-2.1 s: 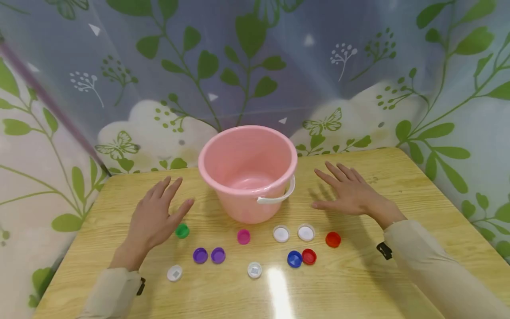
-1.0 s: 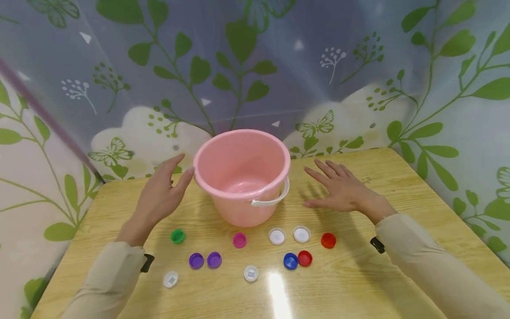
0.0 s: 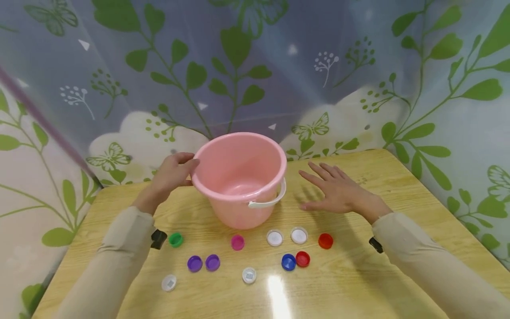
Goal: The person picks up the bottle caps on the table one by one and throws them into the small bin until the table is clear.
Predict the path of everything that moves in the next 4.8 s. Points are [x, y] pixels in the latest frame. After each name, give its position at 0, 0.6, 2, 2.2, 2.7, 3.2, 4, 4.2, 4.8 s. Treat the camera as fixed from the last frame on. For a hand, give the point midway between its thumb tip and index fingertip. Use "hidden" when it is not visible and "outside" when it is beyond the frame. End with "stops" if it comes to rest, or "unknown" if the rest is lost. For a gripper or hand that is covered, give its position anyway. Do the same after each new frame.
red bottle cap: [325, 241] [325, 241] [325, 241] [325, 241] [326, 237] [326, 235] [321, 187] [318, 168] [284, 136]

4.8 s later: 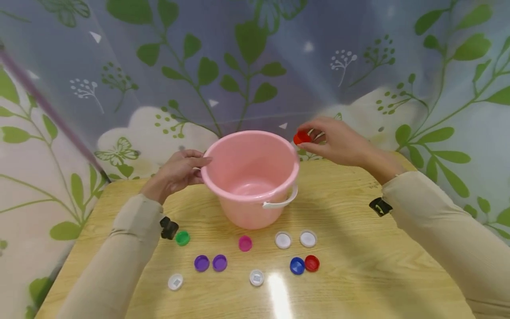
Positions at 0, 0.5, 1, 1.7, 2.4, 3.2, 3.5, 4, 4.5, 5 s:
red bottle cap: [302, 138] [268, 143] [258, 151] [262, 156] [251, 183] stops
right hand: [295, 144] [264, 146] [253, 155] [254, 162] [254, 161] [268, 142] [283, 155] [302, 183] [305, 217] [302, 233]

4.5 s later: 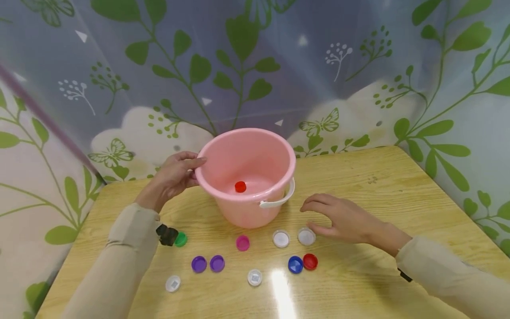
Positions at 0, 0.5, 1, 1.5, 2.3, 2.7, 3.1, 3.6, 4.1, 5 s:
white bottle cap: [307, 237] [307, 237] [306, 237] [306, 236] [321, 188] [316, 155] [294, 144] [264, 145] [250, 151] [252, 158]
right hand: [302, 215] [300, 232] [300, 236] [300, 235] [313, 189] [310, 158] [289, 147] [260, 147] [248, 153] [248, 158]

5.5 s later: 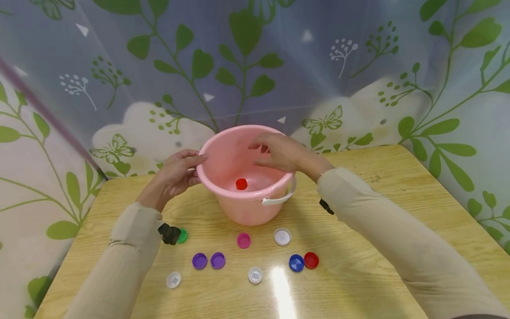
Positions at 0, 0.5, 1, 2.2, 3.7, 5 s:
red bottle cap: [311, 261] [311, 261] [311, 261] [311, 261] [311, 258] [319, 148]
right hand: [251, 156] [254, 145] [265, 147] [299, 231] [304, 257] [312, 152]

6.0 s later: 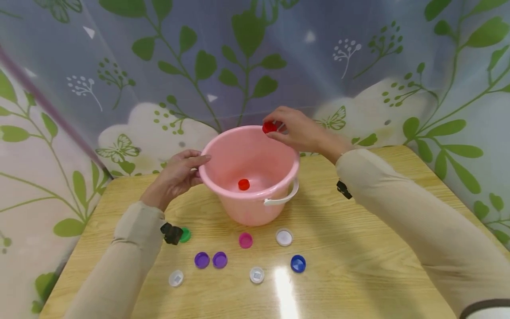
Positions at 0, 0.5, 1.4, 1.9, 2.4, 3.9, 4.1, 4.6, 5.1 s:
red bottle cap: [269, 128] [258, 135] [258, 142] [263, 185] [263, 185] hidden hidden hidden hidden
right hand: [266, 132] [255, 139] [255, 147] [255, 143] [263, 130] [296, 254] [295, 263] stops

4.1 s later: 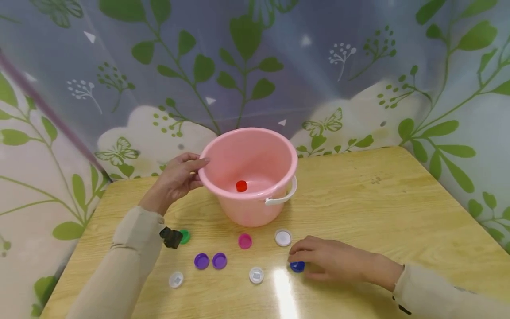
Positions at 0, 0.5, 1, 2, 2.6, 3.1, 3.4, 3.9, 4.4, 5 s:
blue bottle cap: [297, 265] [300, 267] [301, 266] [299, 238] [290, 170] [275, 144] [270, 142] [267, 152] [266, 157] [269, 160]
right hand: [294, 262] [294, 265] [294, 266] [295, 238] [287, 176] [272, 148] [265, 146] [261, 156] [261, 160] [262, 163]

